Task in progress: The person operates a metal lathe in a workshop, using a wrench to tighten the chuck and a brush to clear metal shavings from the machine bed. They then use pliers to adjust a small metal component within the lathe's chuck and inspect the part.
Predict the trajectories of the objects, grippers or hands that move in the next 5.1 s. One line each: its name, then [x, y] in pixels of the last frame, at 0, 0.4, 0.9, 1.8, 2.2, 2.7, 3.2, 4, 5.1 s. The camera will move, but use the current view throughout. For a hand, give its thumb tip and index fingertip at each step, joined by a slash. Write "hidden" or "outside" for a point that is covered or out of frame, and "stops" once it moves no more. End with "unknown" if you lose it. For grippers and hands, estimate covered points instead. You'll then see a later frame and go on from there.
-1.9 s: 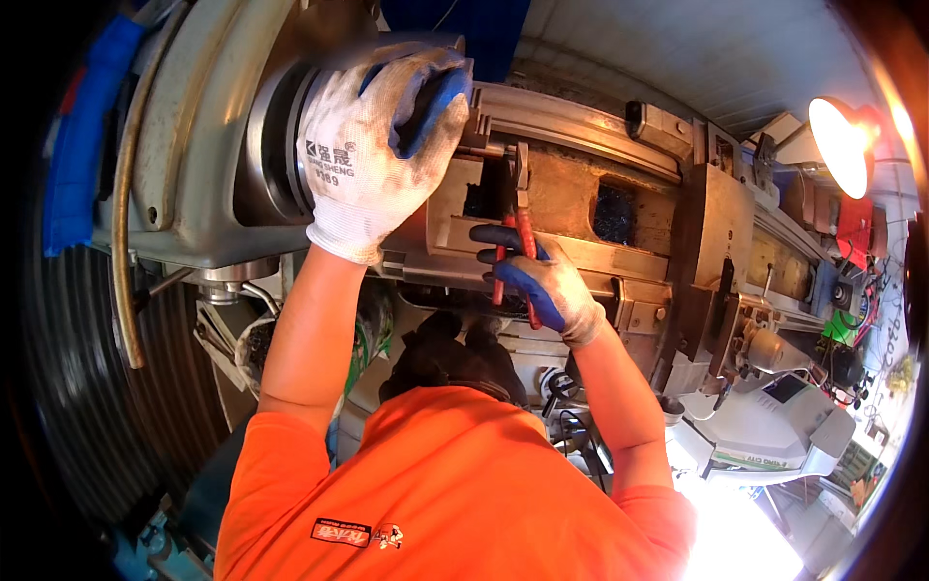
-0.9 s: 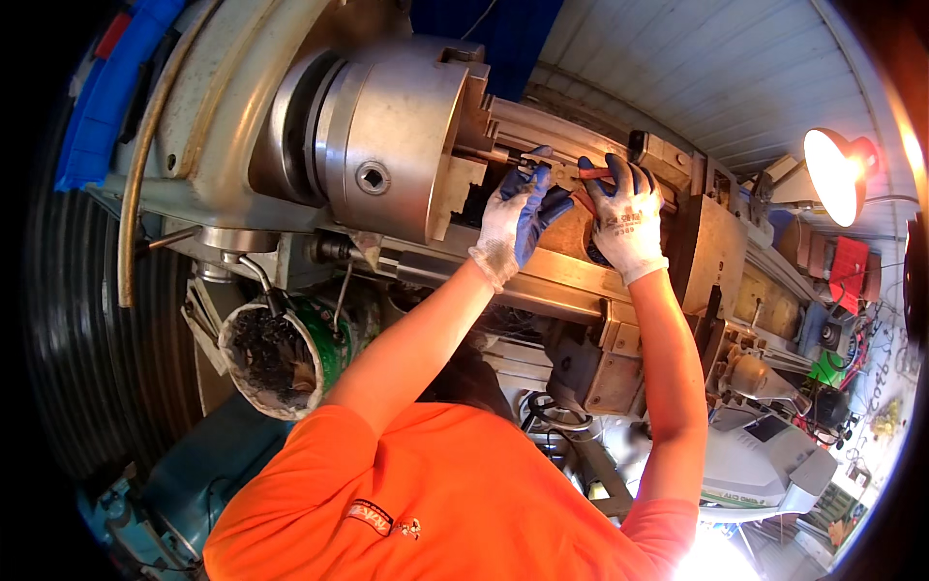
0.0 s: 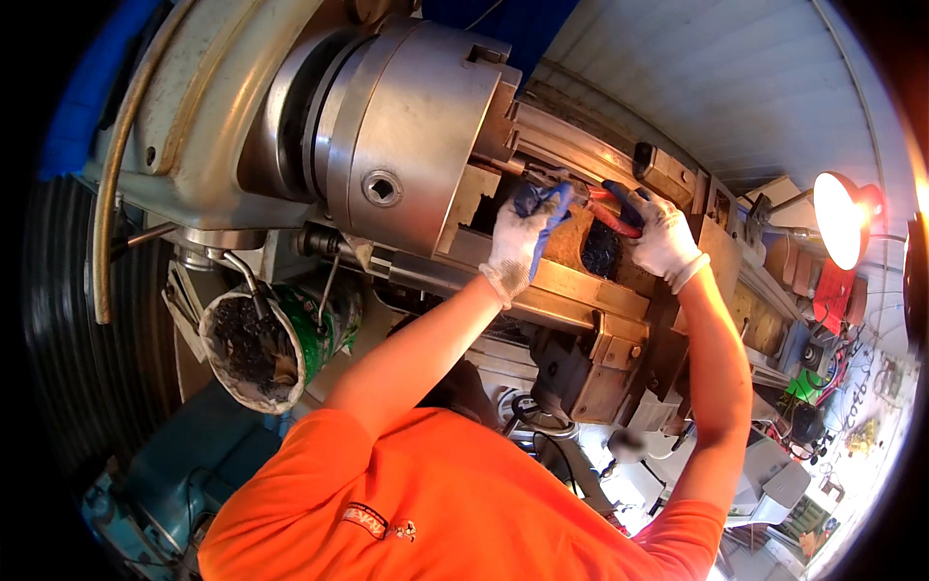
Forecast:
red-handled pliers: [598, 205] [591, 205] [595, 203] [541, 234] [527, 230] [539, 257] [532, 234] [539, 253] [676, 430]
left hand: [558, 196]/[559, 176] [583, 175]/[612, 168] [574, 153]/[582, 184] [555, 214]/[554, 208] [551, 204]/[554, 199] [557, 231]/[566, 213] [557, 226]/[554, 219] [557, 219]/[554, 220] [483, 136]/[503, 132]
right hand: [626, 237]/[620, 191] [647, 260]/[632, 245] [624, 237]/[639, 171] [522, 289]/[523, 262] [501, 269]/[525, 230] [504, 308]/[500, 294] [504, 274]/[505, 260] [513, 287]/[514, 289] [655, 424]/[668, 420]

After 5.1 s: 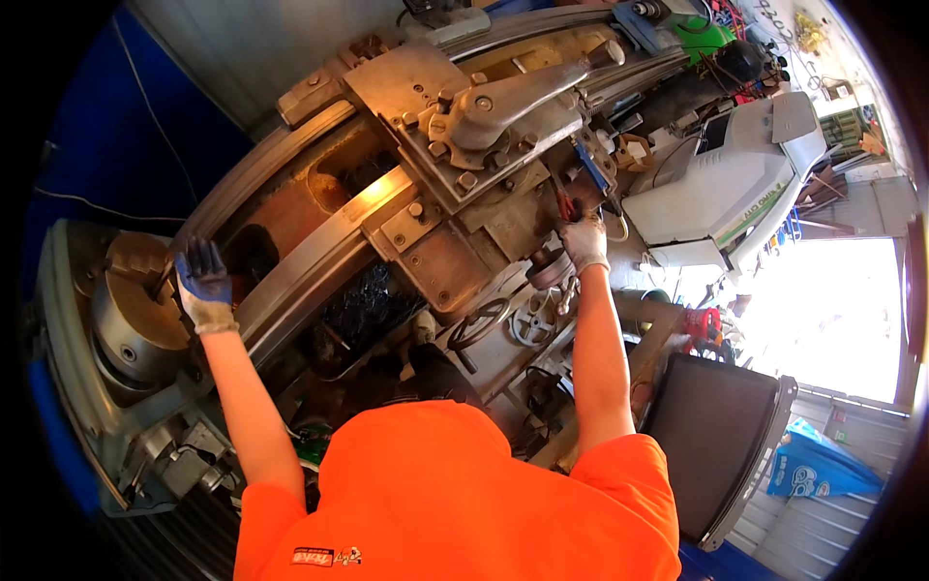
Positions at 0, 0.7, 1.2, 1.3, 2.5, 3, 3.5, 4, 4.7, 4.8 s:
chuck wrench with long pipe handle: [79, 437] [79, 437] [66, 411] [70, 424] [198, 303] [229, 288] [180, 272] [135, 271] [113, 274] [111, 274]
steel lathe chuck: [142, 312] [142, 312] [142, 312] [142, 312] [152, 319] [162, 307] [146, 307] stops
left hand: [182, 260]/[188, 244] [113, 406]/[104, 388] [114, 451]/[121, 454] [123, 459]/[126, 457] [113, 270]/[103, 246] [143, 233]/[138, 227] [136, 240]/[136, 234] [190, 459]/[186, 457] [158, 488]/[160, 504] [135, 499]/[131, 516]
right hand: [560, 220]/[576, 202] [633, 152]/[633, 147] [227, 419]/[202, 413] [198, 451]/[177, 444] [285, 429]/[271, 409] [313, 442]/[300, 421] [280, 426]/[277, 406] [254, 406]/[249, 380] [234, 404]/[240, 373] [234, 402]/[237, 371]

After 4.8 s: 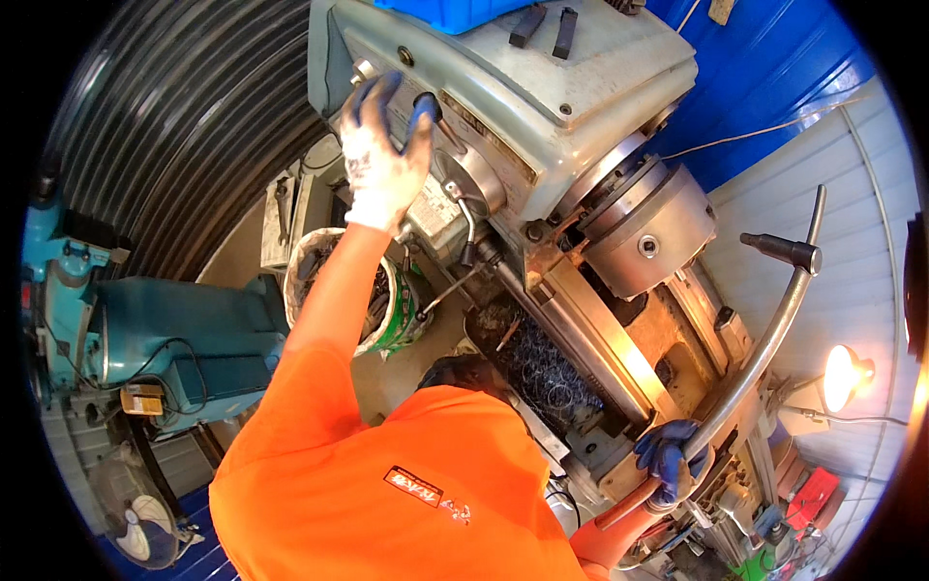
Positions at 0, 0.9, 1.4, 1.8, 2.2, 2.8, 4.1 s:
chuck wrench with long pipe handle: [769, 341] [751, 362] [737, 407] [724, 390] [705, 335] [656, 316] [456, 83]
left hand: [428, 116]/[391, 86] [661, 182]/[675, 150] [701, 244]/[701, 234] [655, 287]/[661, 284] [645, 293]/[653, 294] [738, 198]/[740, 166] [724, 212]/[731, 223]
right hand: [677, 454]/[670, 428] [669, 449]/[664, 427] [645, 477]/[647, 459] [644, 473]/[638, 448] [646, 415]/[636, 392] [587, 364]/[582, 340] [477, 108]/[447, 83]

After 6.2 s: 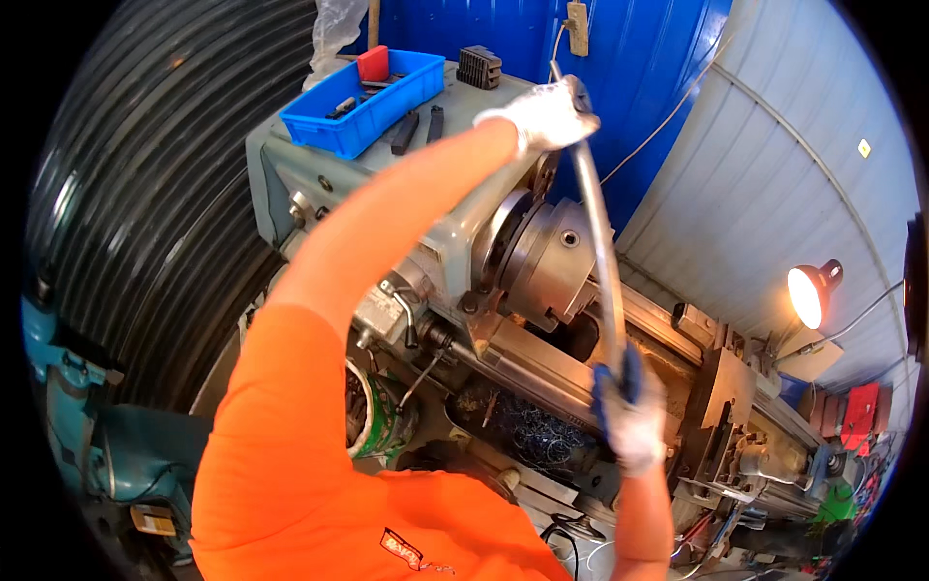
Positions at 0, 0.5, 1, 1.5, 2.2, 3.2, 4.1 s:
chuck wrench with long pipe handle: [602, 247] [458, 175] [458, 184] stops
steel shaft with black screw: [599, 286] [599, 286] [599, 286] [580, 286] [618, 392] [586, 423] [616, 478]
left hand: [606, 127]/[579, 110] [498, 109]/[496, 93] [465, 147]/[488, 106] [470, 309]/[494, 259] [605, 392]/[634, 357] [577, 428]/[600, 412] [613, 494]/[633, 483]
right hand: [623, 380]/[635, 359] [428, 231]/[464, 209] [621, 295]/[611, 285] [605, 289]/[602, 291] [661, 387]/[655, 380] [625, 439]/[639, 409] [635, 524]/[628, 515]

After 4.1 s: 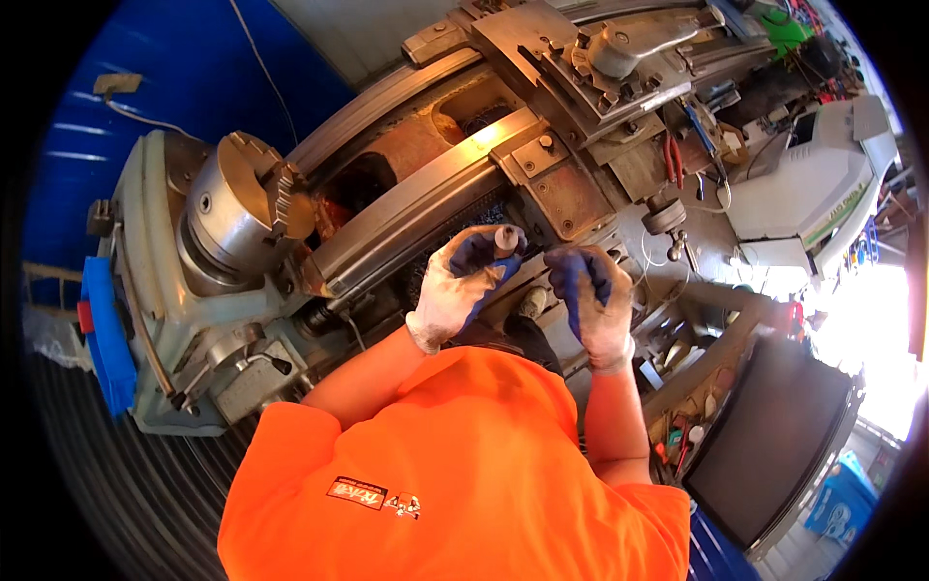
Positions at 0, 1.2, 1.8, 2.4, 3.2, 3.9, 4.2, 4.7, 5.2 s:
steel shaft with black screw: [504, 240] [483, 206] [459, 219] [454, 214] [453, 214] [469, 246] [473, 240] [477, 249] [476, 252]
left hand: [504, 267]/[508, 233] [470, 197]/[502, 188] [422, 193]/[484, 180] [422, 189]/[482, 182] [451, 220]/[473, 200] [463, 261]/[475, 215] [476, 274]/[475, 220] [451, 269]/[478, 205] [433, 247]/[454, 193]
right hand: [568, 260]/[554, 258] [505, 287]/[511, 298] [459, 311]/[481, 284] [466, 318]/[482, 287] [488, 301]/[492, 306] [504, 307]/[471, 330] [494, 312]/[465, 330] [502, 318]/[467, 335] [503, 319]/[471, 337]

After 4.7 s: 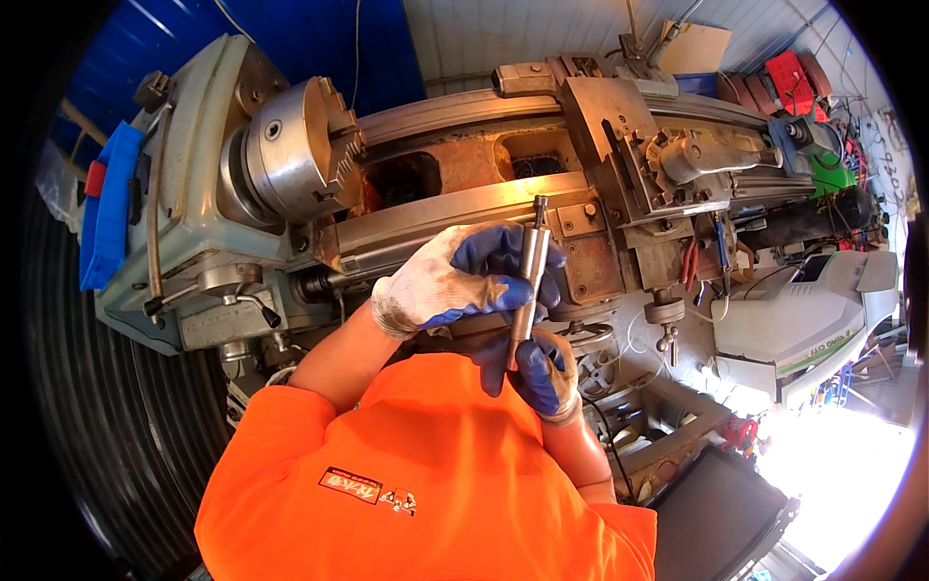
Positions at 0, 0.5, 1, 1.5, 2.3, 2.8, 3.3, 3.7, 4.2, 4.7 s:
red-handled pliers: [690, 259] [690, 259] [690, 259] [690, 259] [690, 259] [690, 259] [690, 259] [687, 250] [690, 263] [620, 365]
steel shaft with black screw: [530, 283] [524, 285] [525, 294] [523, 290] [530, 276] [524, 255] [545, 311] [574, 292] [575, 292] [601, 292]
left hand: [514, 293]/[550, 248] [495, 267]/[525, 229] [522, 306]/[563, 266] [510, 313]/[533, 252] [528, 291]/[542, 245] [520, 288]/[528, 242] [530, 326]/[556, 293] [566, 313]/[578, 285] [577, 313]/[579, 283] [577, 302]/[604, 275]
right hand: [531, 348]/[485, 353] [532, 349]/[488, 356] [531, 354]/[485, 357] [534, 345]/[486, 348] [526, 336]/[489, 325] [551, 296]/[547, 270] [575, 310]/[574, 320] [679, 256]/[690, 262] [690, 276]/[687, 279] [600, 395]/[594, 378]

